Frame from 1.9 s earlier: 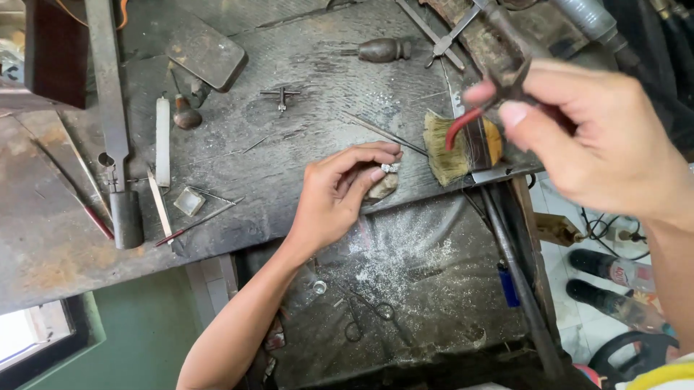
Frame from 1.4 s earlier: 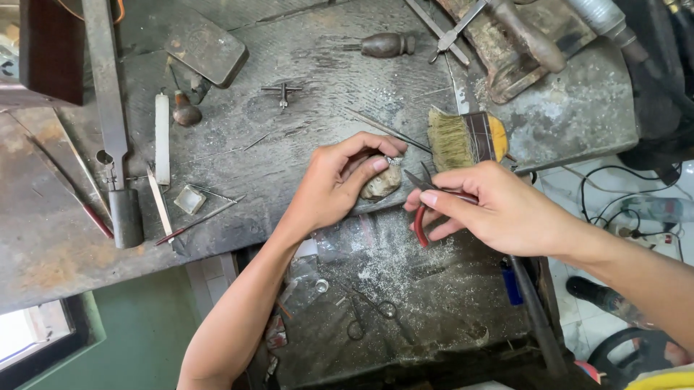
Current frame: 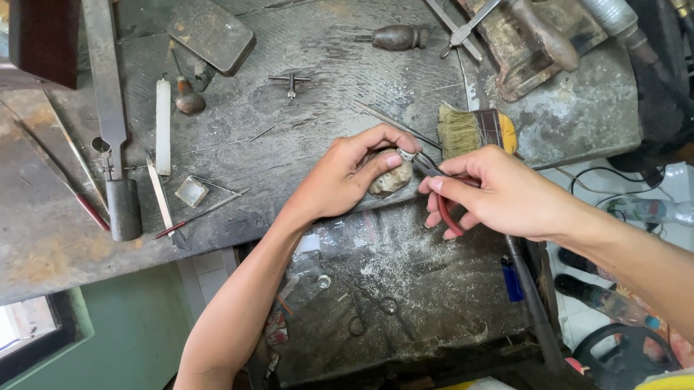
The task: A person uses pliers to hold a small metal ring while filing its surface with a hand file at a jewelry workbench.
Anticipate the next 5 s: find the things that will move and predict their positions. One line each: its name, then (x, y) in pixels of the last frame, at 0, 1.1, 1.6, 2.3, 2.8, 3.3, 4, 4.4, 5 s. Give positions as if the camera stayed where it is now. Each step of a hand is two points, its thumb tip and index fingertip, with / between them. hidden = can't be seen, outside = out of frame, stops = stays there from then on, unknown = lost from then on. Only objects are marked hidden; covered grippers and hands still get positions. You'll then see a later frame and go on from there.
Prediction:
right hand: (428, 182)/(422, 205) (426, 174)/(438, 210) (423, 176)/(428, 207) (430, 175)/(436, 214) (436, 181)/(436, 211) (426, 173)/(440, 213) (427, 173)/(439, 211) (424, 179)/(440, 218) (423, 177)/(436, 209)

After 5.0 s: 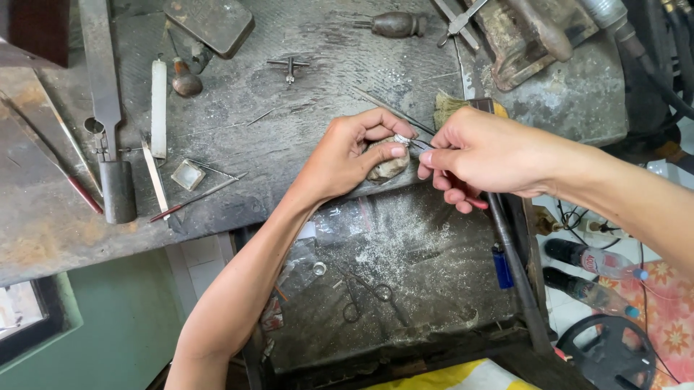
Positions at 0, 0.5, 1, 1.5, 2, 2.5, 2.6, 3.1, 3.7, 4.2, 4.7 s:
right hand: (421, 160)/(434, 191) (419, 158)/(427, 189) (425, 164)/(442, 204) (421, 163)/(445, 203) (422, 162)/(430, 191) (422, 159)/(432, 190) (423, 159)/(433, 190) (429, 167)/(442, 203) (430, 164)/(440, 192) (428, 166)/(440, 190) (428, 163)/(436, 196)

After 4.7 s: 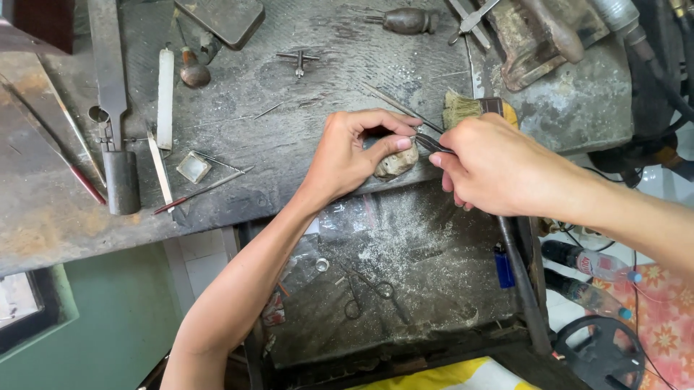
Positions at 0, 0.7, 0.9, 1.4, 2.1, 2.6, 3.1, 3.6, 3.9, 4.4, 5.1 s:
right hand: (440, 160)/(447, 193) (441, 156)/(451, 183) (442, 160)/(455, 180) (442, 156)/(446, 187) (434, 158)/(451, 190) (431, 158)/(461, 183) (440, 149)/(447, 178) (435, 157)/(458, 194) (436, 157)/(461, 192) (433, 156)/(466, 184) (447, 151)/(453, 177)

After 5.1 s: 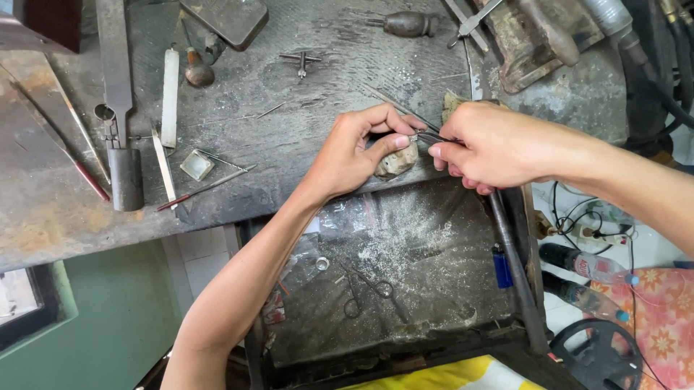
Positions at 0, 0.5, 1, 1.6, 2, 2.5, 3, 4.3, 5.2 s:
red-handled pliers: (446, 142) (445, 144) (449, 150) (448, 148) (447, 147) (445, 147) (443, 144) (471, 154) (451, 155)
left hand: (408, 141)/(414, 136) (410, 141)/(413, 136) (408, 140)/(406, 141) (407, 140)/(407, 140) (407, 140)/(409, 139) (407, 141)/(408, 140) (410, 143)/(411, 137) (414, 141)/(429, 129) (412, 142)/(417, 135)
right hand: (446, 150)/(452, 177) (444, 150)/(449, 176) (432, 160)/(460, 195) (433, 158)/(457, 193) (435, 158)/(458, 190) (431, 157)/(460, 190) (443, 151)/(446, 179) (461, 165)/(442, 156) (444, 159)/(444, 186)

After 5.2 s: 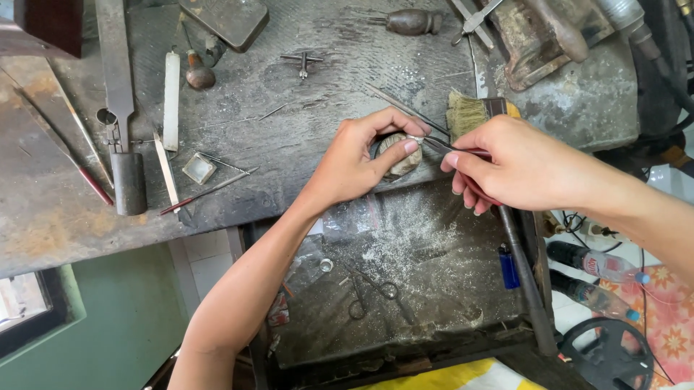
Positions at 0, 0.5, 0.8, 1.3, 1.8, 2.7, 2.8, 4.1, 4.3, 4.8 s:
red-handled pliers: (455, 155) (452, 152) (450, 152) (450, 151) (488, 155) (451, 165) stops
small silver ring: (416, 139) (419, 140) (419, 141) (418, 140) (421, 140) (415, 123) (420, 120) (425, 137) stops
left hand: (415, 143)/(421, 135) (412, 145)/(401, 147) (416, 147)/(414, 143) (415, 146)/(413, 143) (414, 143)/(409, 144) (416, 132)/(426, 112) (417, 133)/(423, 106) (425, 144)/(435, 129) stops
right hand: (448, 159)/(448, 186) (440, 158)/(446, 189) (446, 157)/(448, 187) (448, 153)/(451, 182) (478, 153)/(480, 198) (444, 171)/(433, 185) (446, 171)/(432, 179) (453, 166)/(436, 188) (450, 166)/(436, 191) (449, 158)/(444, 196)

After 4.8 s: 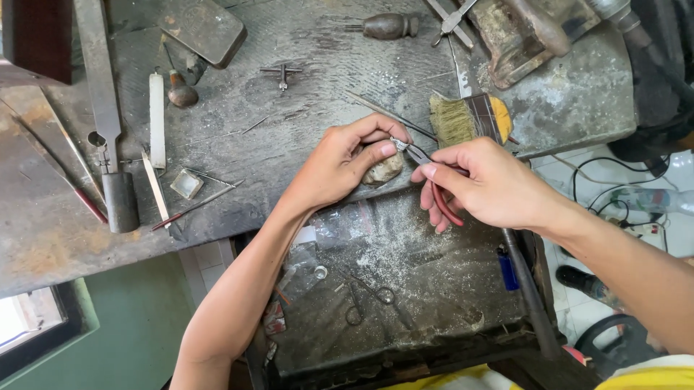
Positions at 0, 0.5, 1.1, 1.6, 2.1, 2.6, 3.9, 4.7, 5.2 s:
right hand: (426, 164)/(424, 203) (423, 161)/(428, 200) (422, 160)/(430, 201) (423, 166)/(425, 202) (422, 174)/(418, 197) (422, 173)/(414, 192) (419, 163)/(429, 200) (421, 169)/(417, 191) (413, 166)/(423, 197)

